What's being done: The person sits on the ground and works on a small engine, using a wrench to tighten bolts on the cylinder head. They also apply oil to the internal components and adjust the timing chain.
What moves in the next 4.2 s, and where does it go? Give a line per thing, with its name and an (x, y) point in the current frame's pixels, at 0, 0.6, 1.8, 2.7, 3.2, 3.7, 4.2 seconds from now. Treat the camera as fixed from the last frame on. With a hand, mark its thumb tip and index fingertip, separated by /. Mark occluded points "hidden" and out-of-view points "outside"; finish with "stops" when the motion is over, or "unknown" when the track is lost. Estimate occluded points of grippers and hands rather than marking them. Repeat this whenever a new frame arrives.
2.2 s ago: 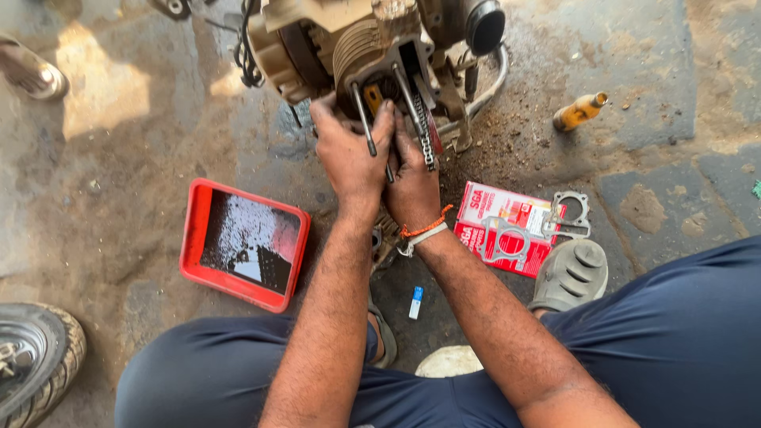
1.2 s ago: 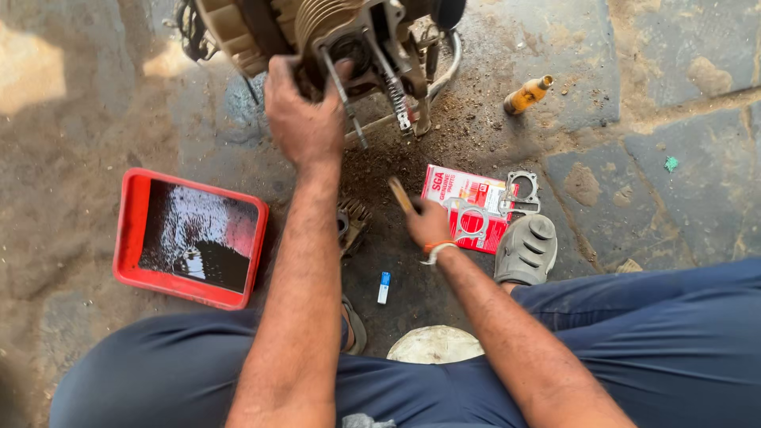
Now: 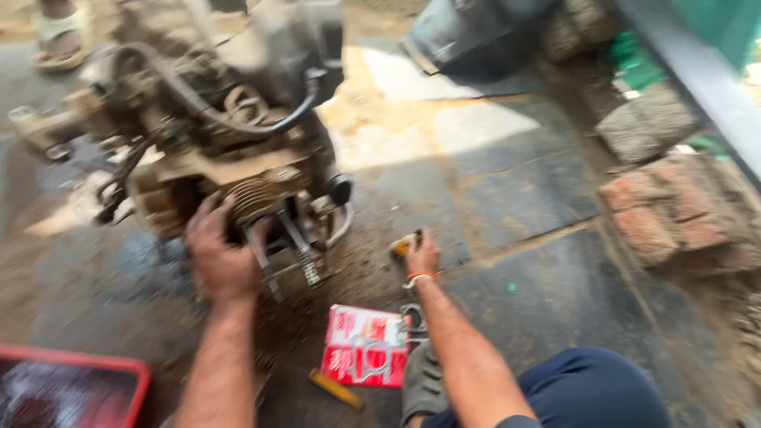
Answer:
small amber oil bottle: (404, 245) (419, 218) (316, 274) (335, 281) (331, 278) (325, 277) (317, 280)
left hand: (271, 221)/(234, 199) (280, 223)/(238, 199) (276, 225)/(247, 201) (292, 225)/(254, 209) (295, 245)/(254, 209) (267, 235)/(252, 204) (279, 243)/(252, 212)
right hand: (414, 235)/(423, 225) (430, 162)/(425, 151) (268, 204)/(261, 198) (278, 205)/(271, 200) (273, 210)/(266, 204) (267, 206)/(258, 200) (255, 214)/(246, 209)

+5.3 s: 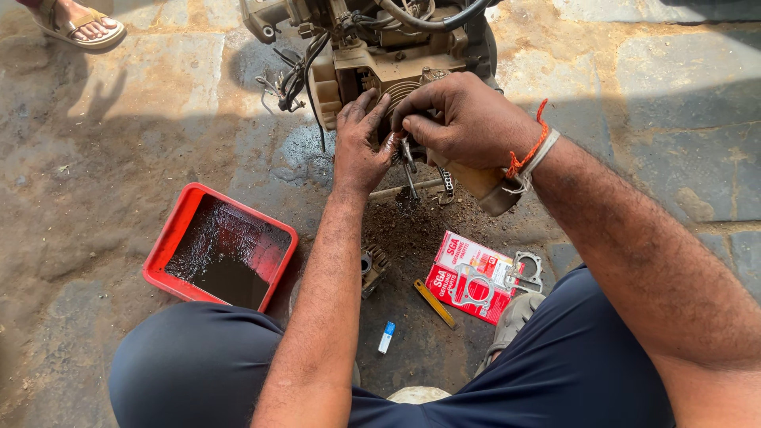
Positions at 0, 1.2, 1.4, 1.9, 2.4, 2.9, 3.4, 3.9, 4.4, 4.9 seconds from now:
small amber oil bottle: (473, 176) (468, 175) (462, 164) (479, 149) (478, 148) (470, 149) (462, 153) (475, 154) (460, 152) (496, 150)
left hand: (402, 138)/(390, 96) (398, 150)/(393, 95) (393, 154)/(393, 97) (426, 143)/(382, 107) (408, 134)/(384, 104) (425, 136)/(384, 107) (413, 124)/(383, 105) (418, 153)/(388, 108) (402, 137)/(394, 100) (435, 140)/(385, 110)
right hand: (408, 125)/(396, 125) (411, 112)/(402, 110) (403, 99)/(394, 98) (428, 84)/(420, 85) (432, 83)/(423, 88) (420, 86)/(415, 84) (406, 95)/(401, 89) (418, 101)/(412, 97) (403, 102)/(397, 96) (441, 99)/(432, 97)

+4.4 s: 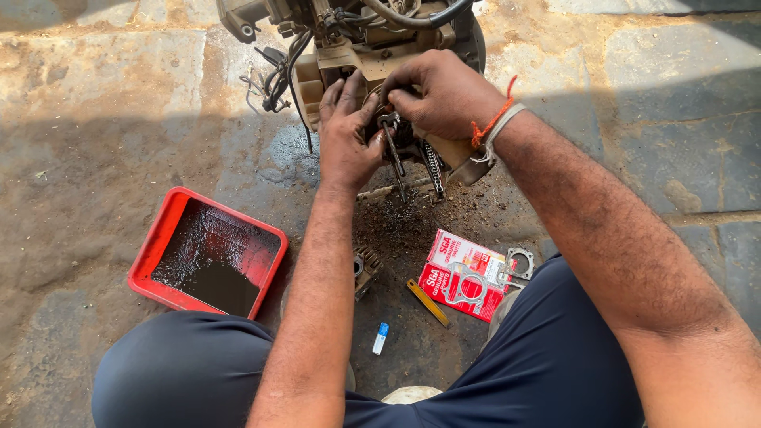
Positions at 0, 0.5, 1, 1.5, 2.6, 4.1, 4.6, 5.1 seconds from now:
small amber oil bottle: (452, 150) (487, 148) (502, 177) (498, 170) (501, 169) (463, 147) (478, 140) (471, 144)
left hand: (392, 134)/(383, 96) (425, 137)/(375, 107) (419, 135)/(364, 97) (417, 146)/(366, 101) (400, 137)/(373, 97) (399, 150)/(381, 105) (431, 118)/(387, 89) (405, 133)/(387, 94)
right hand: (393, 99)/(387, 93) (432, 97)/(422, 95) (443, 126)/(431, 124) (444, 111)/(433, 110) (450, 111)/(436, 114) (404, 95)/(397, 91) (420, 87)/(412, 83) (418, 87)/(410, 78)

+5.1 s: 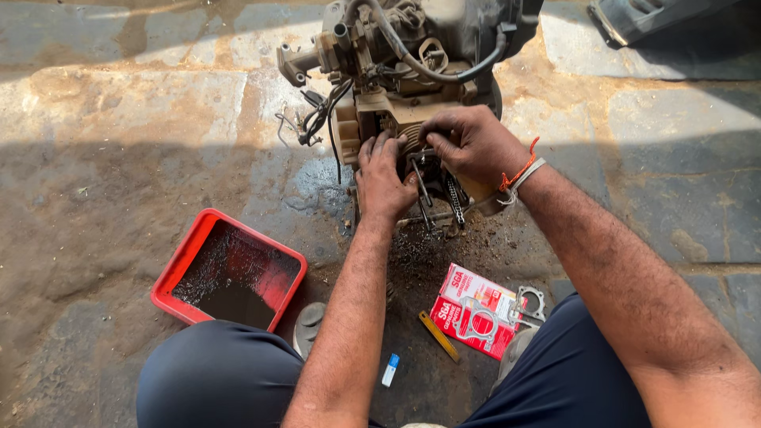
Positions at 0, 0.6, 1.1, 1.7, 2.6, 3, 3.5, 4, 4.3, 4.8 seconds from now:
yellow utility knife: (439, 336) (439, 336) (439, 336) (439, 336) (439, 336) (439, 336) (437, 343) (447, 260) (440, 232) (414, 169)
small amber oil bottle: (477, 190) (528, 169) (544, 236) (530, 248) (523, 255) (515, 263) stops
left hand: (417, 178)/(401, 144) (431, 182)/(388, 152) (418, 169)/(401, 142) (410, 184)/(395, 150) (410, 177)/(388, 157) (372, 187)/(381, 150) (382, 199)/(389, 156) (381, 202)/(382, 148) (386, 216)/(371, 203) (398, 213)/(384, 225)
right hand: (430, 140)/(423, 133) (534, 142)/(537, 127) (545, 224)/(559, 206) (536, 232)/(546, 218) (541, 231)/(552, 227) (445, 270)/(449, 262) (424, 350)/(428, 343) (422, 252)/(424, 242) (406, 236)/(397, 233) (394, 223)/(385, 234)

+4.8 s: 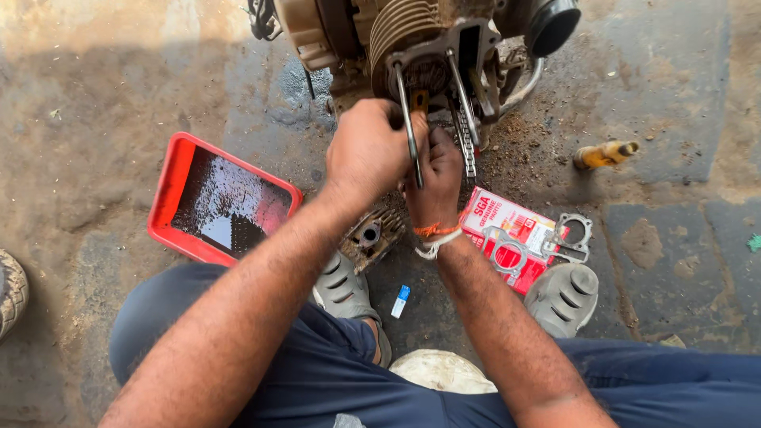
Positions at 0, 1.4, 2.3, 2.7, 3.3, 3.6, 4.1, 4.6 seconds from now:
yellow utility knife: (420, 109) (410, 100) (408, 99) (417, 98) (416, 96) (419, 95) (423, 99) (415, 100)
right hand: (418, 127)/(406, 141) (421, 138)/(413, 132) (410, 144)/(408, 137) (409, 144)/(428, 122) (419, 135)/(415, 130) (424, 133)/(410, 129) (429, 129)/(414, 125) (428, 128)/(407, 129)

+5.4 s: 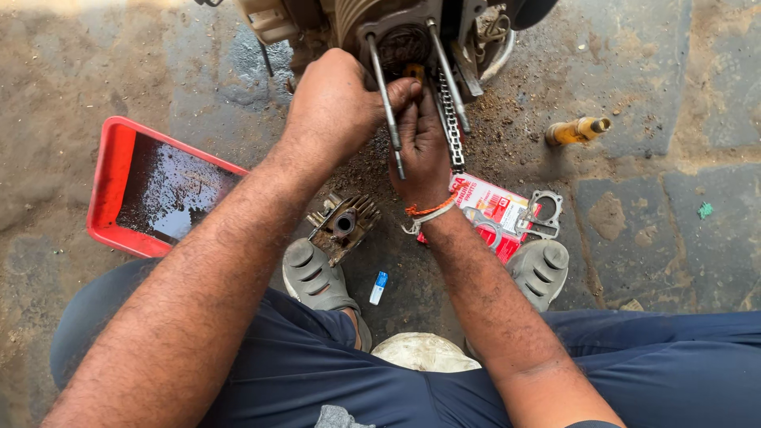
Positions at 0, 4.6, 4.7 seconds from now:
yellow utility knife: (415, 75) (417, 121) (418, 120)
right hand: (408, 107)/(402, 82) (414, 121)/(405, 124) (411, 124)/(408, 118)

